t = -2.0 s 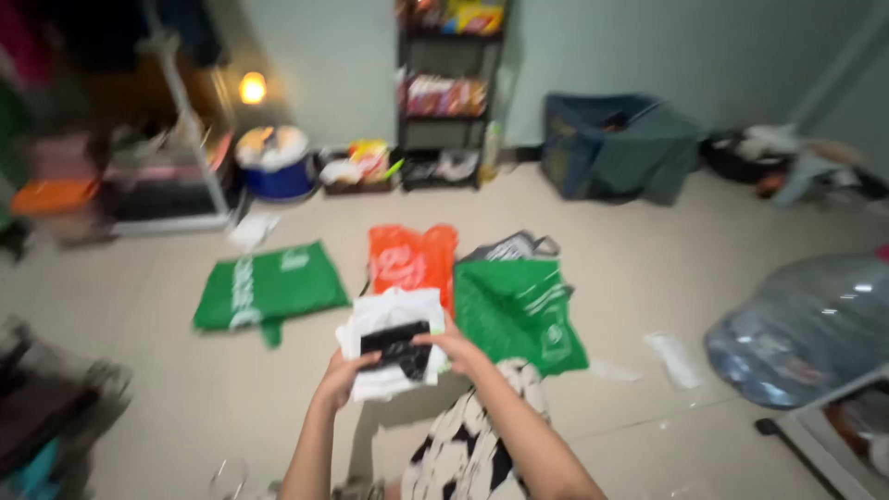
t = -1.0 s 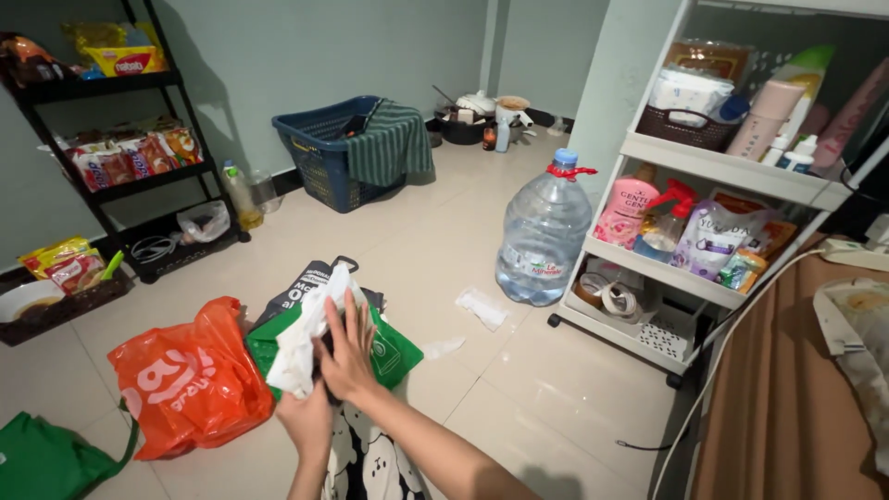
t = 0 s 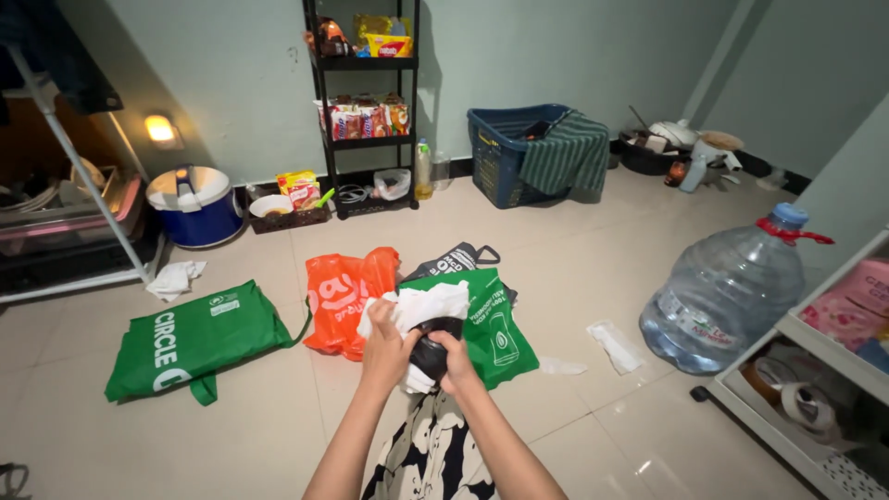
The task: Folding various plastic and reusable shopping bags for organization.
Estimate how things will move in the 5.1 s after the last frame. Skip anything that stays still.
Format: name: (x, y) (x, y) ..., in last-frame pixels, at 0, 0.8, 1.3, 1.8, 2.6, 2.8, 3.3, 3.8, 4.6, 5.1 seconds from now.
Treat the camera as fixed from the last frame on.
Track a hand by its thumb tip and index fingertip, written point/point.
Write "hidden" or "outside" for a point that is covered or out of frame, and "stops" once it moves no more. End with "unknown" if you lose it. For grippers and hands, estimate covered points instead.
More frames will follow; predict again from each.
bundle of folded black and white plastic bags: (424, 337) (382, 369) (360, 360) (370, 318) (651, 386) (682, 405) (705, 369) (690, 391) (822, 443) (842, 456)
roll of clear tape: (808, 407) (808, 407) (808, 407) (808, 407) (808, 407) (808, 407) (808, 407) (808, 407) (808, 407) (795, 388)
left hand: (418, 330)/(388, 302) (376, 398)/(388, 357) (357, 383)/(359, 358) (356, 321)/(343, 305) (656, 368)/(675, 346) (699, 372)/(714, 322) (725, 361)/(732, 363) (702, 409)/(713, 400) (811, 460)/(806, 460) (781, 400)/(794, 373)
right hand: (433, 333)/(428, 326) (388, 360)/(382, 335) (361, 339)/(363, 325) (394, 293)/(389, 292) (651, 378)/(680, 325) (689, 401)/(692, 372) (718, 360)/(737, 350) (724, 373)/(693, 371) (824, 445)/(823, 441) (862, 461)/(854, 452)

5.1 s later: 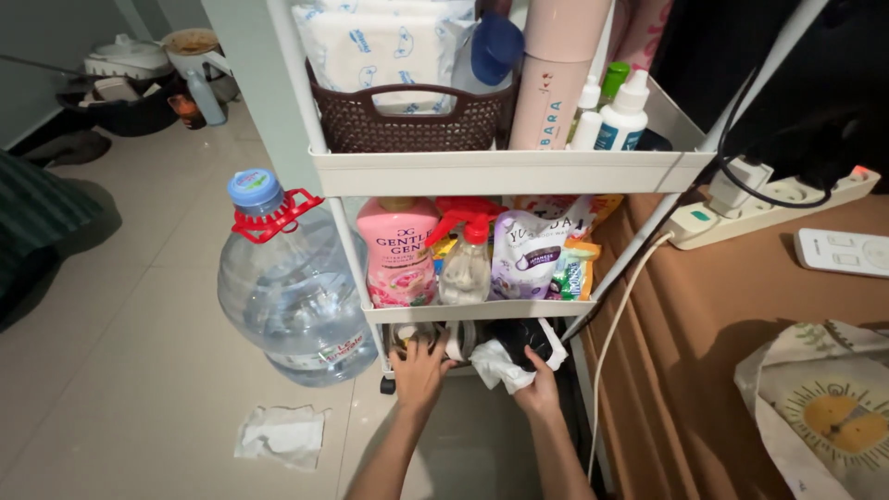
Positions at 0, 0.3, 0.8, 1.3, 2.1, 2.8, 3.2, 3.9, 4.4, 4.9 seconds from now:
bundle of folded black and white plastic bags: (515, 350) (518, 351) (478, 356) (486, 350) (527, 343) (487, 344) (465, 359) (520, 357) (440, 356) (419, 368)
roll of clear tape: (456, 340) (458, 341) hidden hidden (481, 334) hidden hidden (472, 340) stops
left hand: (456, 362)/(446, 327) (457, 352)/(460, 329) (448, 355)/(451, 329) (420, 324)/(418, 315) (473, 322)/(477, 312) (434, 325)/(432, 317) (428, 335)/(420, 315) (436, 337)/(435, 333) (397, 352)/(389, 332) (403, 340)/(418, 341)
right hand: (527, 346)/(518, 336) (530, 342)/(518, 333) (499, 344)/(491, 334) (500, 338)/(504, 325) (540, 339)/(548, 335) (505, 321)/(518, 306) (476, 330)/(481, 317) (534, 352)/(543, 344) (457, 335)/(460, 314) (421, 369)/(420, 343)

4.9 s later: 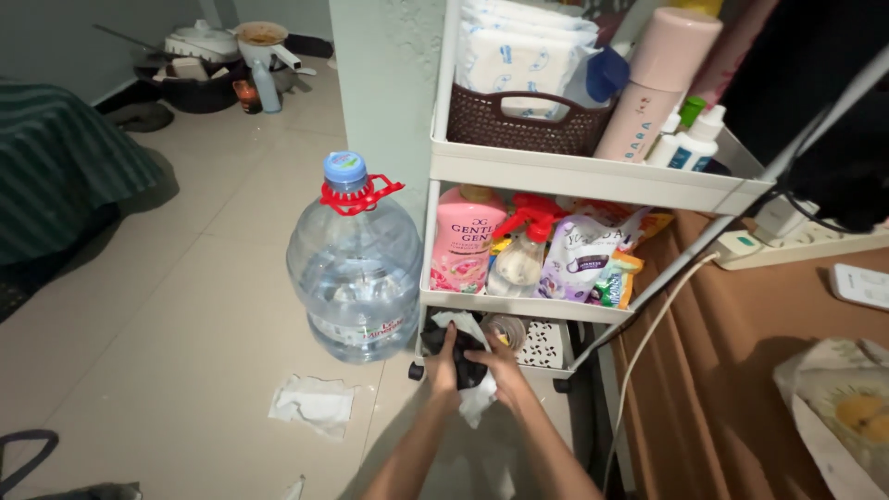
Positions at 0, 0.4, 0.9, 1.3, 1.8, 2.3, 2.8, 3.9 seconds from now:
bundle of folded black and white plastic bags: (463, 357) (466, 391) (487, 430) (485, 423) (463, 450) (463, 414) (470, 355) (448, 330)
left hand: (451, 328)/(462, 333) (467, 371)/(452, 371) (450, 395)/(437, 383) (511, 436)/(497, 410) (466, 413)/(477, 406) (459, 386)/(470, 382) (453, 361)/(444, 343) (442, 373)/(441, 339)
right hand: (466, 358)/(464, 335) (471, 374)/(485, 367) (515, 406)/(498, 403) (504, 402)/(482, 401) (506, 391)/(517, 370) (464, 429)/(468, 406) (498, 364)/(482, 346) (456, 320)/(447, 308)

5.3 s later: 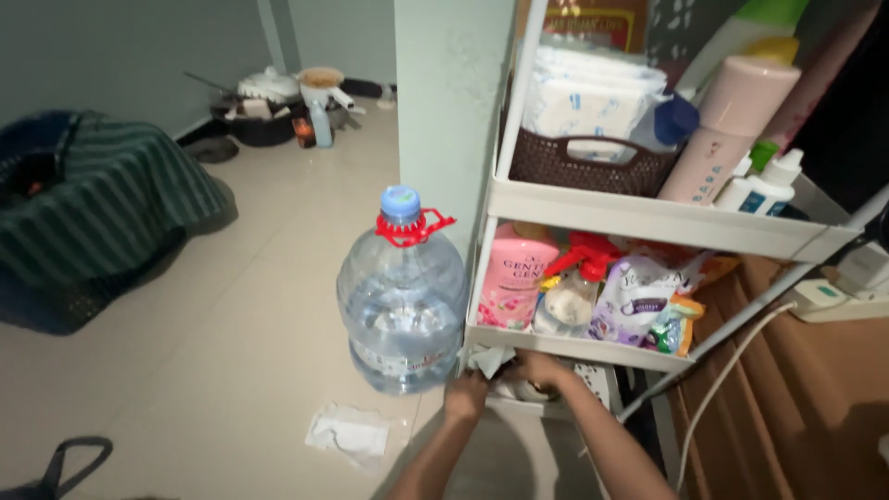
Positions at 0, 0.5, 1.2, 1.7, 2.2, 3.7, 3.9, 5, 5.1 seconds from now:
bundle of folded black and white plastic bags: (492, 361) (484, 356) (486, 361) (512, 364) (512, 364) hidden hidden hidden hidden
left hand: (479, 383)/(481, 377) (487, 379)/(485, 379) (487, 378)/(483, 382) (424, 375)/(420, 380) outside unknown
right hand: (505, 375)/(499, 348) (488, 363)/(483, 350) (498, 356)/(495, 341) (481, 368)/(485, 355) (375, 438)/(372, 431) unknown

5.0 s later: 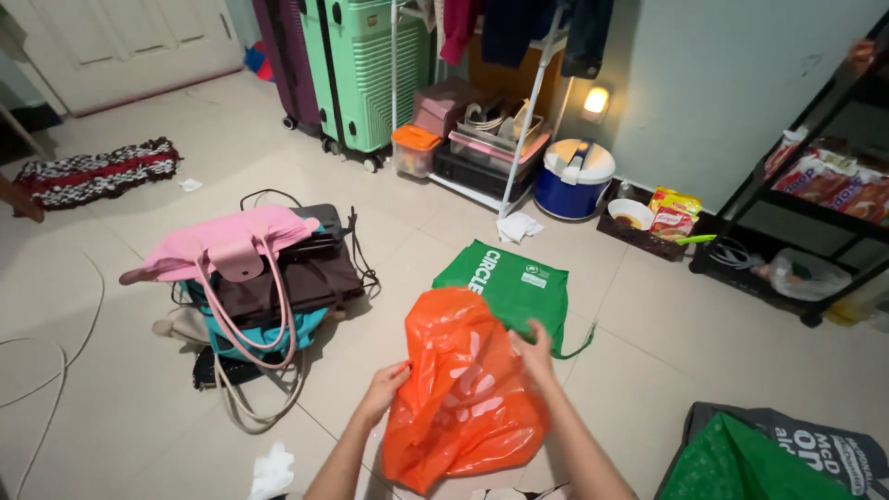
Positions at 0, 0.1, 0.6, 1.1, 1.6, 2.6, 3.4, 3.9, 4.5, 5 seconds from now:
orange plastic shopping bag: (461, 393) (459, 384) (485, 302) (458, 347) (456, 381) (460, 383) (446, 372) (450, 383) (456, 382) (450, 375)
left hand: (410, 368)/(418, 362) (412, 371)/(421, 361) (363, 295)/(374, 281) (392, 386)/(368, 352) (366, 423)/(360, 407) (378, 411)/(372, 410) (348, 427)/(346, 420) (351, 435)/(353, 429) (346, 428)/(352, 421) (344, 419)/(349, 409)
right hand: (510, 330)/(525, 316) (523, 314)/(545, 302) (602, 274)/(620, 269) (528, 378)/(534, 367) (549, 422)/(562, 405) (497, 422)/(494, 414) (531, 396)/(531, 392) (550, 414)/(550, 395) (565, 396)/(562, 386) (571, 396)/(567, 381)

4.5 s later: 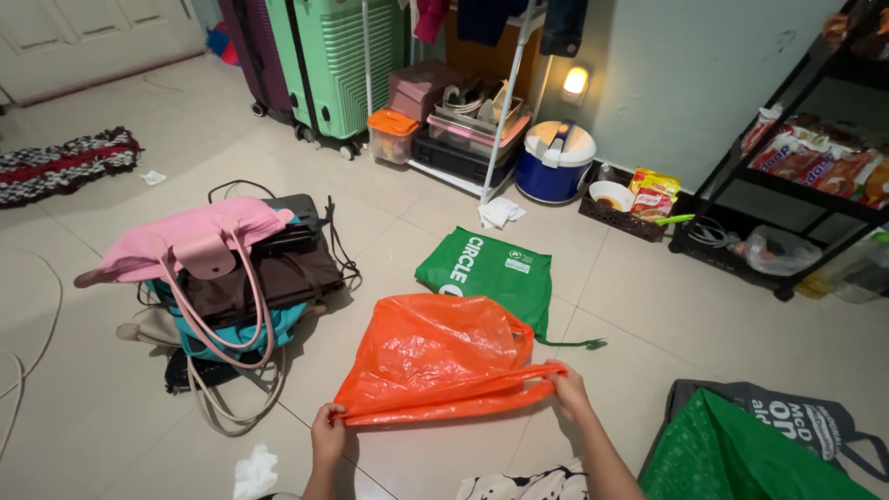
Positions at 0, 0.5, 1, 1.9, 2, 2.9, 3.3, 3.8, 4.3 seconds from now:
orange plastic shopping bag: (444, 361) (439, 354) (440, 365) (446, 368) (448, 362) (452, 366) (455, 380) (467, 376) (460, 336)
left hand: (335, 413)/(342, 406) (332, 404)/(337, 394) (340, 409)/(341, 402) (344, 411)/(342, 407) (338, 407)/(336, 404) (347, 418)/(332, 412) (356, 421)/(353, 419) (381, 364)/(384, 366) (356, 350)/(361, 340)
right hand: (552, 369)/(550, 360) (558, 368)/(555, 354) (548, 379)/(549, 368) (559, 397)/(568, 391) (570, 399)/(575, 389) (566, 406)/(582, 392) (561, 344)/(562, 334) (541, 338)/(539, 332) (572, 340)/(572, 333)

